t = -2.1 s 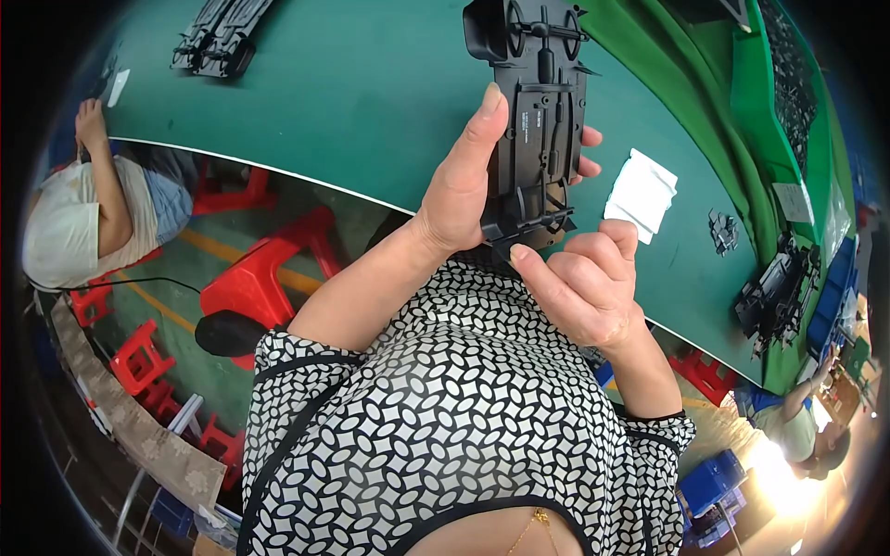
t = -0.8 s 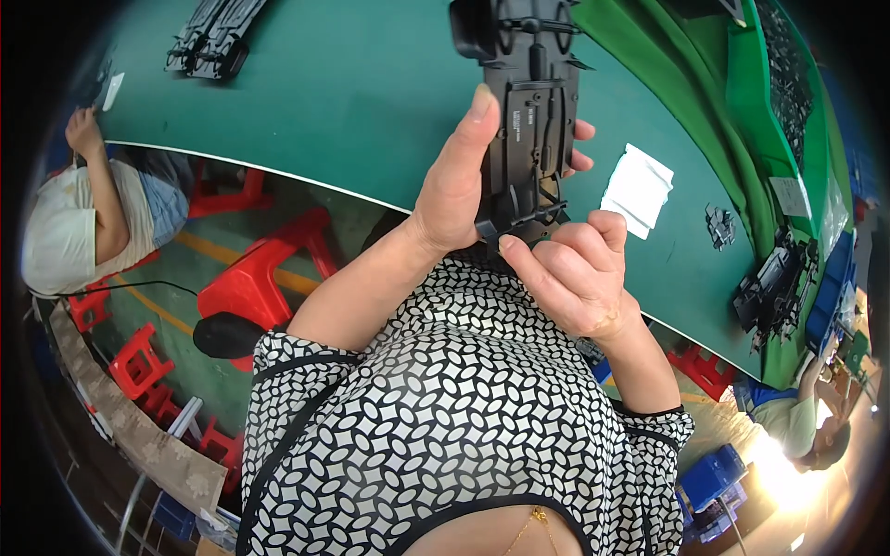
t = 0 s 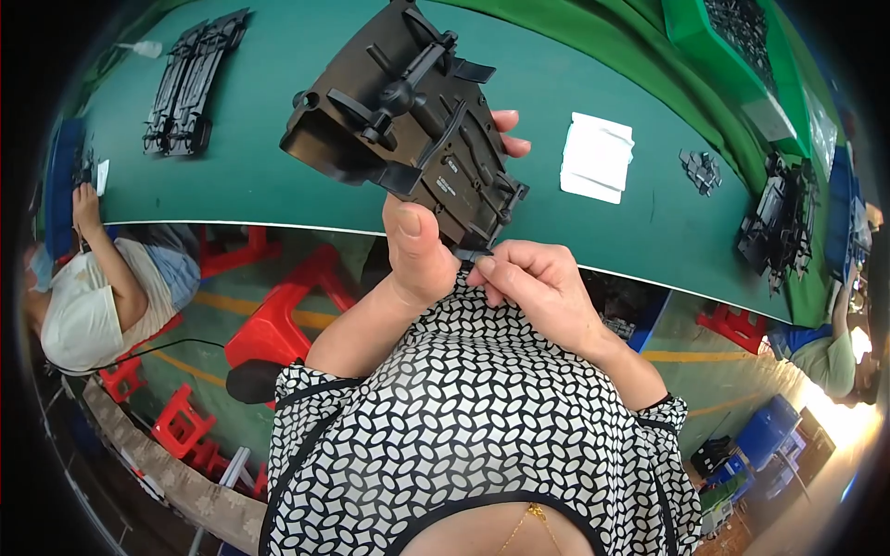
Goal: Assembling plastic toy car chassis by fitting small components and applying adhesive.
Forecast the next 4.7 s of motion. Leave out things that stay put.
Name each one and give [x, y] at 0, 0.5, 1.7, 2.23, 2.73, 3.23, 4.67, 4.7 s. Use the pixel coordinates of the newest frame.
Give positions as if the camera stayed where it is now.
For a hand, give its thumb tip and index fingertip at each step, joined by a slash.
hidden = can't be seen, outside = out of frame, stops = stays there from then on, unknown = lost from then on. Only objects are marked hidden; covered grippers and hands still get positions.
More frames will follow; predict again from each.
black toy car chassis: [414, 136] [414, 125] [463, 105] [435, 75] [419, 62] stops
black toy car chassis: [793, 222] [793, 222] [793, 222] [787, 221] [607, 52] [479, 78] [529, 91] [538, 92]
left hand: [389, 216]/[472, 100] [402, 201]/[476, 96] [390, 58]/[445, 59] [380, 43]/[387, 35] [527, 46]/outside [387, 9]/[541, 21] outside/[556, 26] outside/[553, 24]
right hand: [485, 263]/[486, 293] [486, 255]/[481, 284] [758, 217]/[752, 210] [791, 219]/[807, 221] [639, 183]/[692, 88] [586, 204]/[590, 171] [603, 174]/[606, 159] [623, 172]/[625, 157]

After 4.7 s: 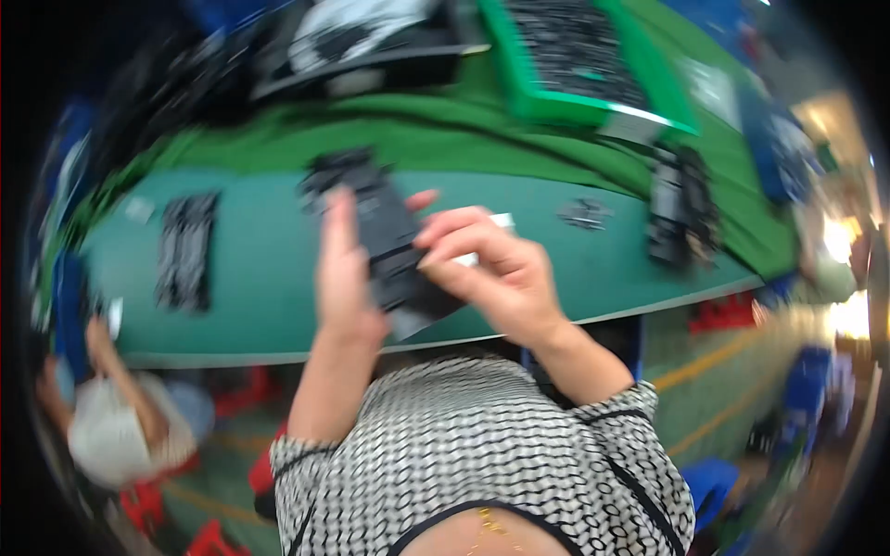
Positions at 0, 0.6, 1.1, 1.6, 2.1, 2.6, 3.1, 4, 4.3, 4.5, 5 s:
black toy car chassis: [389, 243] [425, 247] [420, 251] [442, 250] [383, 251] [403, 254] [428, 251] [719, 236] [713, 227] [734, 235] [699, 203]
black toy car chassis: [695, 204] [698, 212] [699, 203] [682, 162] [410, 210] [416, 230] [444, 236] [712, 227] [704, 219] [724, 227] [686, 197]
left hand: [335, 193]/[392, 184] [368, 209]/[417, 184] [382, 219]/[430, 200] [434, 214]/[474, 206] [403, 212]/[450, 197] [377, 211]/[435, 193] [409, 234]/[477, 230] [526, 276]/[529, 254] [509, 284]/[513, 264] [524, 286]/[530, 265] [654, 178]/[624, 165]
right hand: [434, 277]/[430, 268] [713, 228]/[719, 223] [711, 209]/[711, 207] [703, 221]/[703, 219] [462, 294]/[465, 286] [511, 271]/[510, 248] [537, 241]/[515, 220] [727, 225]/[713, 220] [715, 219]/[704, 217] [741, 225]/[727, 217] [709, 202]/[691, 194]

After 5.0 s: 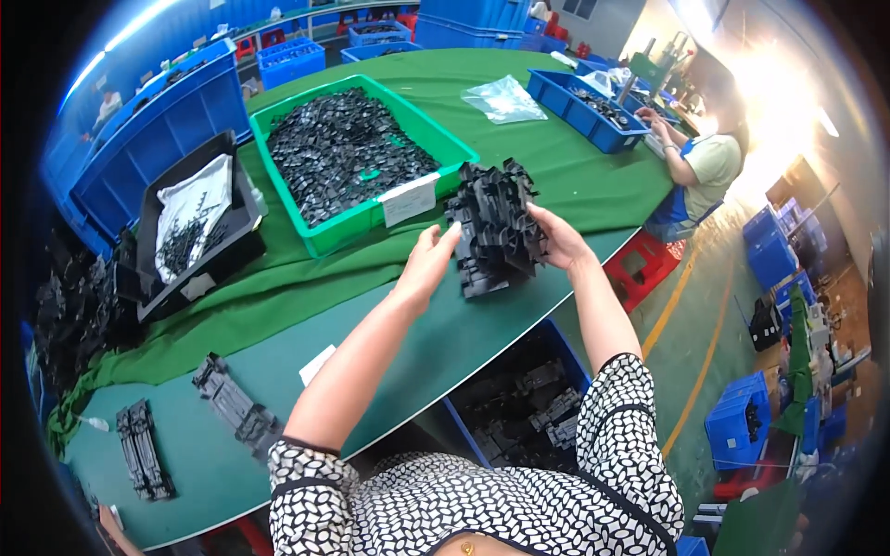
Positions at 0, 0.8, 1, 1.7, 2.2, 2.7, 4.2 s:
black toy car chassis: [517, 215] [614, 330] [606, 392] [529, 432] [505, 425] [487, 426] hidden
black toy car chassis: [508, 218] [605, 327] [596, 389] [527, 430] [502, 422] [483, 422] hidden
stack of black toy car chassis: [487, 232] [589, 321] [580, 380] [524, 427] [499, 420] [481, 419] hidden
left hand: [454, 227]/[437, 230] [598, 319]/[572, 278] [589, 399]/[569, 365] [372, 425]/[366, 416] [348, 452]/[338, 443] [347, 451]/[338, 444] [303, 505]/[309, 496]
right hand: [530, 207]/[512, 212] [646, 328]/[603, 302] [616, 406]/[592, 388] [515, 426]/[512, 428] [489, 430]/[503, 443] [461, 429]/[467, 441] [495, 403]/[489, 407]

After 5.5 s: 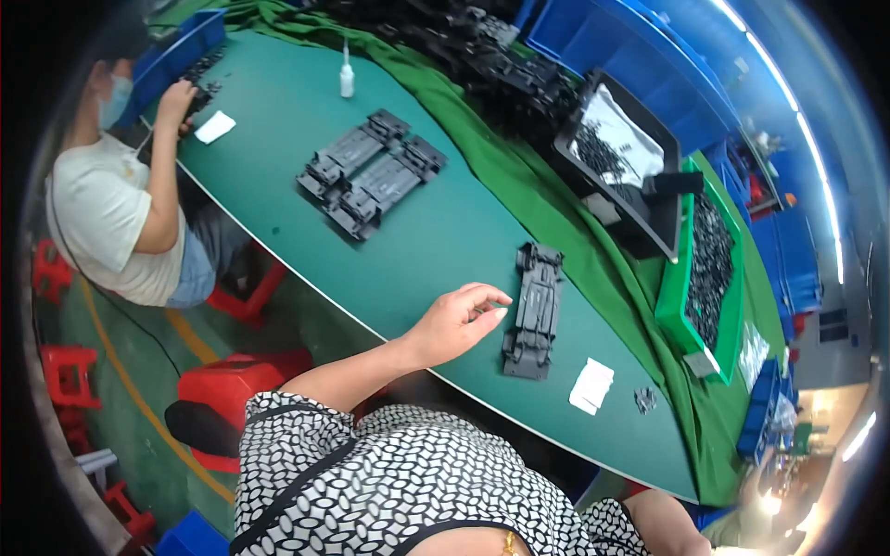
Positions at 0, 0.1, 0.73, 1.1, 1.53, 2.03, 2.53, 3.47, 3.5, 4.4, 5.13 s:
black toy car chassis: [534, 310] [534, 310] [534, 310] [535, 292] [524, 282] [552, 268] [559, 264] stops
small white glue bottle: [346, 81] [346, 81] [333, 84] [318, 79] [414, 118] [537, 287] [571, 359] [561, 393] [559, 392] [580, 371] [588, 370]
thin translucent glue nozzle tip: [346, 53] [346, 53] [331, 64] [311, 62] [392, 76] [567, 244] [628, 337] [673, 405] [668, 405] [637, 417] [634, 420]
left hand: [495, 315]/[500, 303] [490, 284]/[496, 270] [351, 95]/[322, 89] [330, 81]/[314, 81] [421, 120]/[420, 103] [534, 295]/[539, 279] [572, 373]/[571, 364] [554, 407]/[558, 388] [553, 402]/[556, 380] [565, 377]/[577, 359] [571, 375]/[584, 359]
right hand: [626, 534]/[637, 517] [635, 521]/[646, 503] [545, 379]/[558, 357] [542, 354]/[541, 343] [543, 284]/[550, 276] [574, 280]/[576, 267] [619, 342]/[605, 335] [674, 408]/[667, 402] [667, 408]/[660, 402] [619, 417]/[615, 412] [612, 417]/[610, 413]

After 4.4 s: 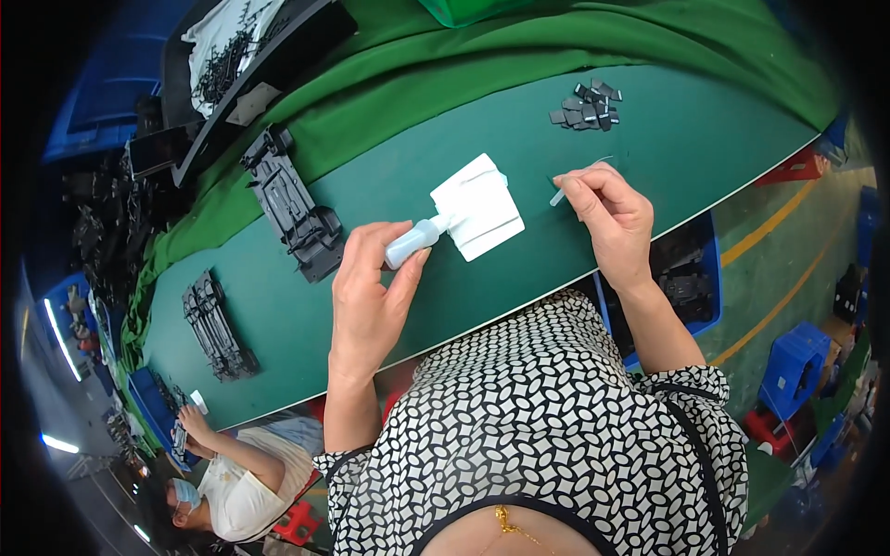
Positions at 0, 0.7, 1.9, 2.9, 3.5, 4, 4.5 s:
right hand: [569, 185]/[558, 184] [560, 197]/[552, 194] stops

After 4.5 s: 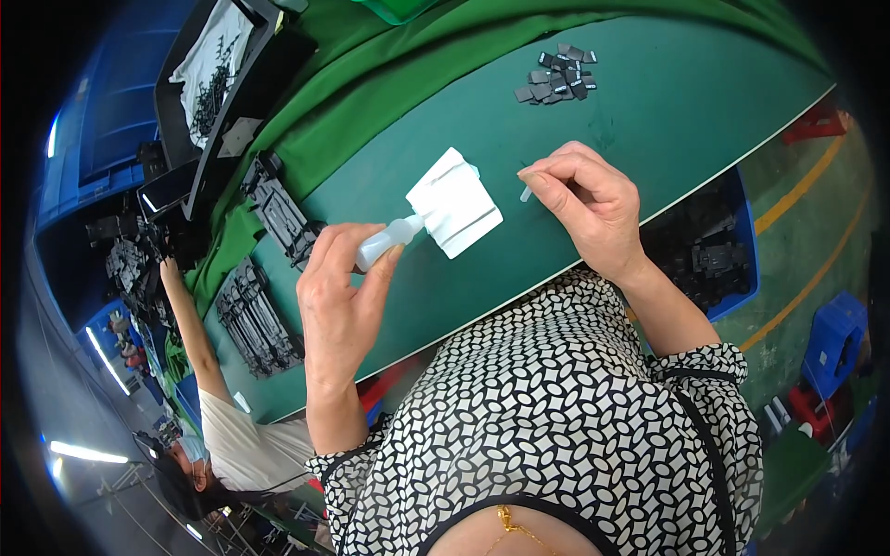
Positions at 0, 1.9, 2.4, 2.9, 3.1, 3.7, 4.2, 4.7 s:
small white glue bottle: [388, 243] [379, 262] [378, 264] [381, 262] [380, 261] [368, 300] [189, 311] [216, 299]
thin translucent glue nozzle tip: [528, 190] [362, 251] [364, 256] [386, 245] [383, 245] [350, 306] [166, 308] [201, 307]
left hand: [394, 252]/[377, 233] [382, 266]/[393, 235] [383, 265]/[394, 236] [388, 265]/[397, 235] [391, 266]/[395, 235] [402, 301]/[388, 259] [198, 305]/[194, 304] [222, 292]/[221, 298]
right hand: [530, 183]/[528, 180] [460, 200]/[442, 191] [461, 202]/[443, 193] [459, 209]/[441, 200] [454, 208]/[441, 200] [434, 232]/[411, 214] [481, 227]/[461, 214] [471, 239]/[455, 228]

